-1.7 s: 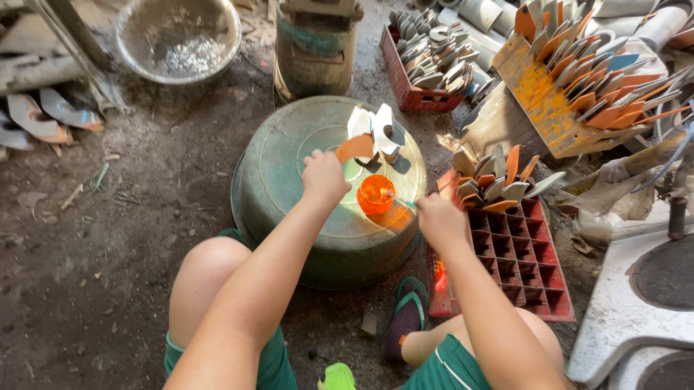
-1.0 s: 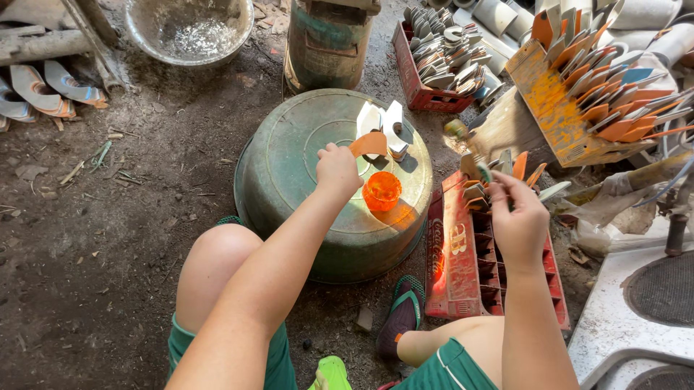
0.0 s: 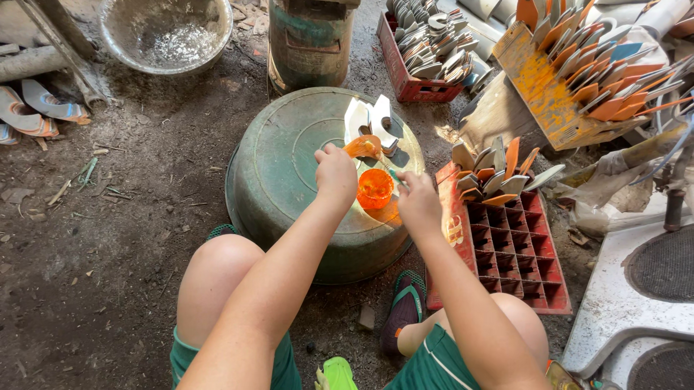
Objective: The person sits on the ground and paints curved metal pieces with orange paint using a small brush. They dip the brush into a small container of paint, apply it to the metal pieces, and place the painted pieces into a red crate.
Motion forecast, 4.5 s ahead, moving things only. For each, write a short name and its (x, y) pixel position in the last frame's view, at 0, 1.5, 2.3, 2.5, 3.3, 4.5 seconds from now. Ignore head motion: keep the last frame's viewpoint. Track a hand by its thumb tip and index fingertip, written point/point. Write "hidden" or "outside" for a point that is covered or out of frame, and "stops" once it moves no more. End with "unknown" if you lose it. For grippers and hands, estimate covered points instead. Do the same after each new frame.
orange curved piece: (360, 147) (354, 142) (358, 141) (350, 142) (346, 139) (355, 143)
left hand: (339, 174)/(335, 166) (337, 177)/(327, 162) stops

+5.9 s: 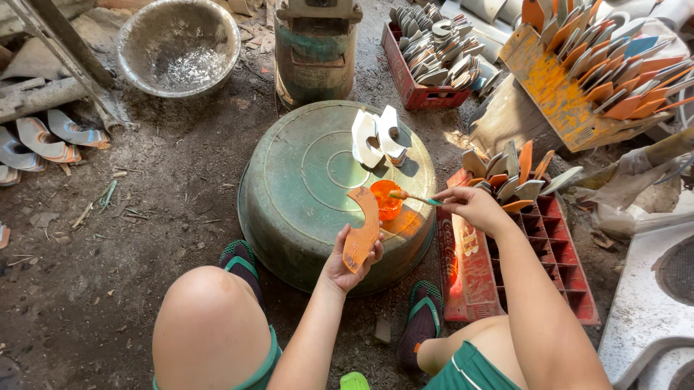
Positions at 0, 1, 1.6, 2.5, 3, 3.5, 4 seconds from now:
orange curved piece: (363, 230) (384, 184) (390, 193) (377, 196) (383, 203) stops
small green-handled brush: (416, 198) (434, 175) (444, 163) (431, 172) (438, 162) (442, 174) (446, 170)
left hand: (346, 225)/(376, 226) (380, 161)/(400, 184) (382, 168)/(401, 193) (367, 172)/(387, 199) (373, 178)/(394, 207) stops
right hand: (443, 208)/(434, 198) (466, 187)/(456, 178) (470, 177)/(460, 166) (457, 188)/(444, 181) (462, 177)/(454, 167) (471, 179)/(461, 171) (468, 177)/(461, 169)

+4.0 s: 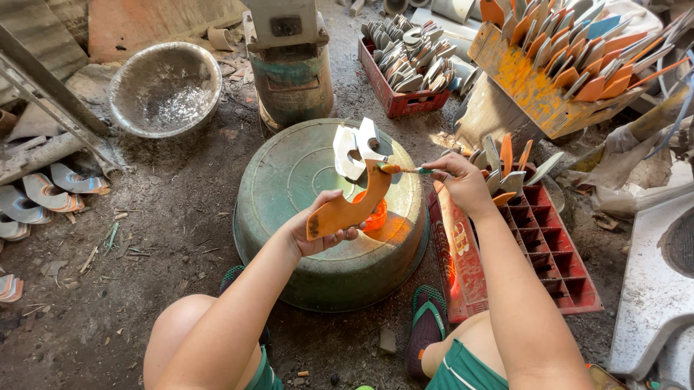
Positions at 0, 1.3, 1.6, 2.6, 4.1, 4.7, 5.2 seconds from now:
orange curved piece: (351, 210) (347, 206) (350, 209) (347, 205) (343, 176) (345, 139) (382, 142)
small green-handled brush: (411, 170) (392, 174) (399, 174) (409, 169) (388, 203) (391, 216) (391, 216)
left hand: (337, 187)/(362, 211) (333, 182)/(357, 211) (337, 185)/(360, 212) (334, 182)/(357, 210) (357, 191)/(340, 159) (355, 169)/(342, 135) (390, 177)/(379, 134)
right hand: (432, 174)/(424, 168) (420, 176)/(407, 169) (427, 176)/(415, 169) (443, 173)/(429, 164) (399, 209)/(398, 200) (385, 189)/(374, 187) (401, 206)/(399, 192)

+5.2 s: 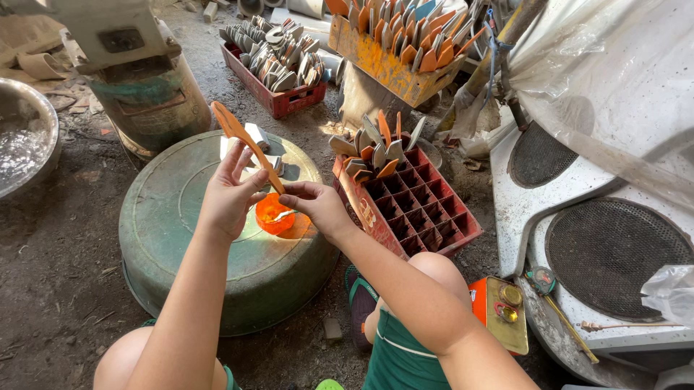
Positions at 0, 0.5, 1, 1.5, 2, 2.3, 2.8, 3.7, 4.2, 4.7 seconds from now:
orange curved piece: (247, 144) (227, 133) (207, 142) (213, 131) (239, 142) (348, 111) (427, 151) (409, 156) (406, 163) (404, 166)
left hand: (263, 174)/(242, 137) (252, 177)/(226, 138) (243, 176)/(202, 140) (246, 171)/(198, 142) (259, 174)/(240, 160) (340, 215)/(316, 186) (264, 215)/(240, 181) (269, 237)/(243, 195) stops
right hand: (284, 199)/(282, 187) (278, 187)/(288, 165) (270, 192)/(274, 169) (272, 190)/(268, 173) (294, 179)/(308, 150) (389, 149)/(406, 128) (438, 152)/(457, 144) (423, 146)/(426, 139) (413, 157)/(420, 148) (405, 169)/(418, 158)

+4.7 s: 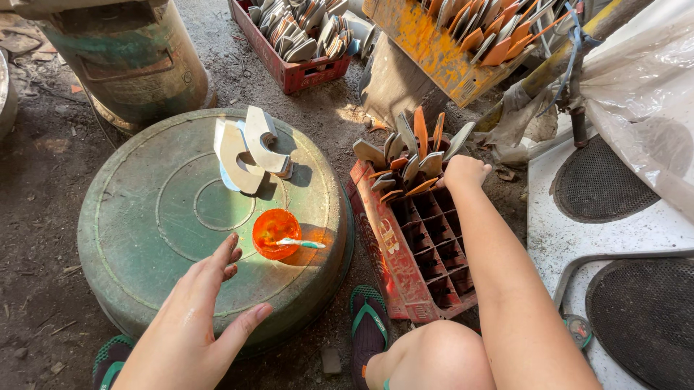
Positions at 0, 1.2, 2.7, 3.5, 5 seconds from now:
gray curved piece: (234, 159) (234, 159) (217, 147) (197, 262) (108, 215)
blue curved piece: (228, 179) (228, 179) (206, 149) (176, 279) (197, 284)
left hand: (266, 312)/(230, 235) (263, 306)/(225, 230) (171, 303)/(150, 277) (157, 247)/(136, 246) (57, 221)/(61, 204)
right hand: (438, 187)/(456, 175) (452, 157)/(460, 171) (207, 175)/(224, 149) (219, 257)/(211, 270) (215, 283)/(224, 265)

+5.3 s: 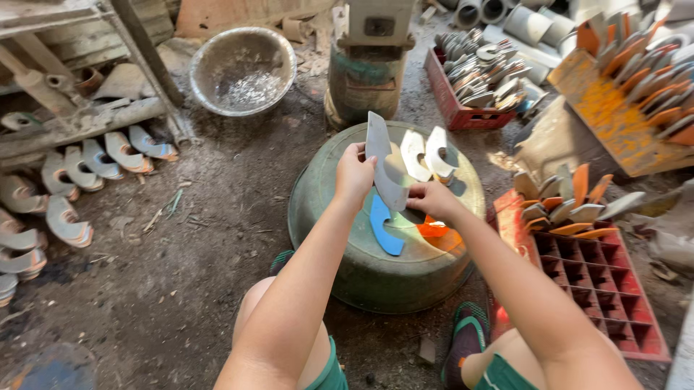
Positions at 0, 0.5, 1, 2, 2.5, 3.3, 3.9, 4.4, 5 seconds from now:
small green-handled brush: (440, 224) (440, 224) (440, 224) (440, 224) (440, 224) (447, 228) (443, 214) (469, 209) (515, 196)
gray curved piece: (383, 165) (420, 174) (463, 163) (378, 186) (457, 200) (430, 191) (419, 200) (425, 191) (419, 177)
left hand: (374, 155)/(369, 145) (419, 167)/(410, 144) (457, 191)/(456, 154) (388, 214)/(374, 213) (431, 244)/(442, 208) (408, 229)/(406, 212) (407, 230)/(403, 221) (407, 216)/(406, 211) (404, 215)/(399, 199)
right hand: (405, 202)/(401, 194) (438, 175)/(434, 171) (468, 147)/(457, 145) (444, 199)/(446, 193) (475, 170)/(457, 173) (448, 240)/(456, 222) (462, 213)/(460, 214) (486, 213)/(486, 212) (540, 218)/(545, 220)

